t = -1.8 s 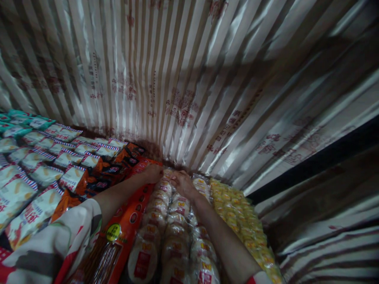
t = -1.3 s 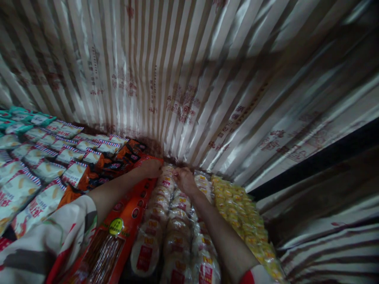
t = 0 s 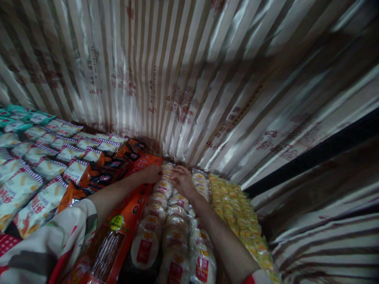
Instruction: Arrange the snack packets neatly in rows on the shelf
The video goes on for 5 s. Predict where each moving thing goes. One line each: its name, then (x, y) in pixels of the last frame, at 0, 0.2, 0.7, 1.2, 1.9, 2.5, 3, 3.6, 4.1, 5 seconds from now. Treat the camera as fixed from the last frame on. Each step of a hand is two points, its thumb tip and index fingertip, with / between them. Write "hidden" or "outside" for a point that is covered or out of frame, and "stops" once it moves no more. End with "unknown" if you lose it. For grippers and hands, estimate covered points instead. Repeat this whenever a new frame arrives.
left hand: (159, 176)/(161, 178) (159, 173)/(160, 173) (154, 188)/(156, 189) (155, 185)/(157, 187) (153, 186)/(150, 189) (150, 198)/(152, 201) (151, 190)/(153, 194) (150, 194)/(149, 194) (149, 202)/(149, 198) (152, 197)/(152, 191)
right hand: (171, 180)/(170, 180) (171, 180)/(170, 181) (170, 180)/(170, 181) (171, 183)/(169, 181) (169, 186)/(169, 189) (169, 187)/(169, 189) (167, 193)/(166, 192) (168, 194)/(166, 196) (168, 194)/(166, 197) (168, 193)/(165, 193)

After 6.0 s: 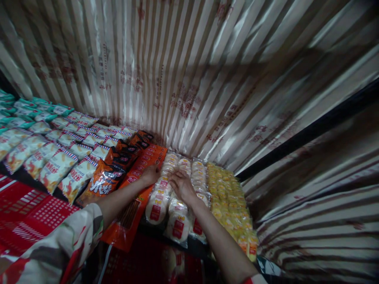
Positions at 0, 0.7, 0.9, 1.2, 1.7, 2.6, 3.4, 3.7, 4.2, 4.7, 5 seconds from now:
row of white rice cracker packets: (179, 200) (179, 200) (179, 200) (179, 200) (179, 200) (179, 200) (179, 200) (179, 200) (179, 200) (187, 180) (186, 180)
left hand: (160, 174)/(159, 174) (157, 184)/(156, 185) (157, 183)/(158, 185) (158, 180)/(160, 181) (156, 181)/(155, 182) (158, 186)/(158, 188) (159, 185)/(161, 182) (164, 188)/(164, 188) (181, 161)/(182, 163) (182, 157)/(186, 157) (183, 158)/(184, 159)
right hand: (170, 181)/(168, 182) (169, 185)/(167, 183) (169, 184)/(167, 183) (169, 184)/(168, 183) (171, 183)/(169, 185) (172, 183)/(169, 184) (165, 201)/(164, 197) (166, 199)/(165, 196) (198, 164)/(193, 164) (192, 159)/(187, 157) (190, 159)/(187, 160)

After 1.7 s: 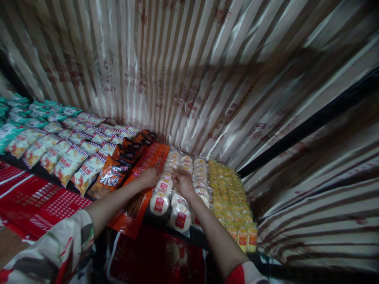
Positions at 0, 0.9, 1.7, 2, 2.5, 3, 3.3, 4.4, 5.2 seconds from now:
row of white rice cracker packets: (181, 197) (181, 197) (181, 197) (181, 197) (181, 197) (194, 164) stops
left hand: (159, 176)/(158, 177) (161, 180)/(161, 183) (162, 179)/(164, 177) (166, 182)/(167, 183) (182, 158)/(184, 159) (184, 155)/(188, 155) (184, 155)/(186, 157) (185, 154)/(185, 156) (186, 159)/(185, 158)
right hand: (174, 178)/(172, 180) (174, 178)/(172, 179) (168, 194)/(167, 191) (169, 192)/(168, 189) (200, 161)/(194, 161) (194, 156)/(189, 154) (191, 156)/(189, 157) (190, 161)/(188, 161) (190, 159)/(189, 160)

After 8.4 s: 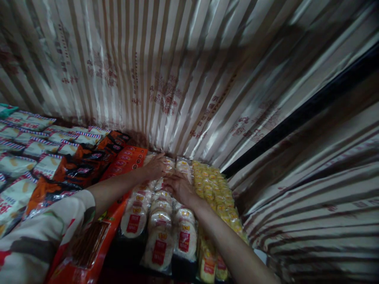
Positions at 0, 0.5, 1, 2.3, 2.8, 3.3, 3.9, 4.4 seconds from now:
left hand: (165, 173)/(163, 175) (164, 172)/(165, 174) (162, 182)/(161, 185) (161, 182)/(159, 184) (160, 189)/(158, 192) (159, 188)/(158, 190) (159, 190)/(159, 191) (156, 199)/(155, 201)
right hand: (165, 188)/(163, 187) (165, 185)/(166, 184) (167, 183)/(166, 182) (165, 190)/(165, 188) (165, 192)/(163, 188) (162, 207)/(162, 210) (163, 199)/(163, 196) (164, 199)/(163, 195)

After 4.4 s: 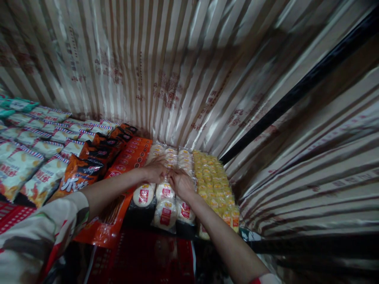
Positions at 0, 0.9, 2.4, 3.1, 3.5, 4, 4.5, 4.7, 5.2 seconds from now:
row of white rice cracker packets: (185, 195) (185, 195) (185, 195) (187, 181) stops
left hand: (162, 179)/(162, 180) (162, 178)/(163, 179) (166, 203)/(168, 205) (179, 147)/(180, 149) (182, 148)/(182, 150) (180, 148)/(180, 149) (180, 151)/(185, 151) (181, 151)/(184, 152) (181, 150)/(182, 153)
right hand: (170, 178)/(168, 176) (172, 198)/(170, 200) (177, 179)/(173, 180) (194, 148)/(190, 149) (192, 151)/(190, 151) (192, 150)/(189, 150) (191, 154)/(187, 154) stops

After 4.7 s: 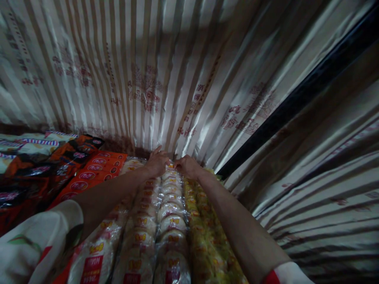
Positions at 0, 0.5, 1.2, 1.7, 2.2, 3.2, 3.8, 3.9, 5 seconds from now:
left hand: (164, 166)/(169, 167) (164, 164)/(166, 168) (163, 163)/(165, 167) (163, 163)/(165, 166) (164, 170)/(164, 171) (165, 169)/(164, 172) (165, 175)/(166, 175) stops
right hand: (178, 169)/(174, 170) (178, 168)/(172, 169) (180, 173)/(176, 172) (178, 173)/(176, 173) (179, 170)/(177, 172) (181, 179)/(178, 180) (180, 179)/(178, 179) (180, 181)/(178, 182) (180, 187)/(177, 188)

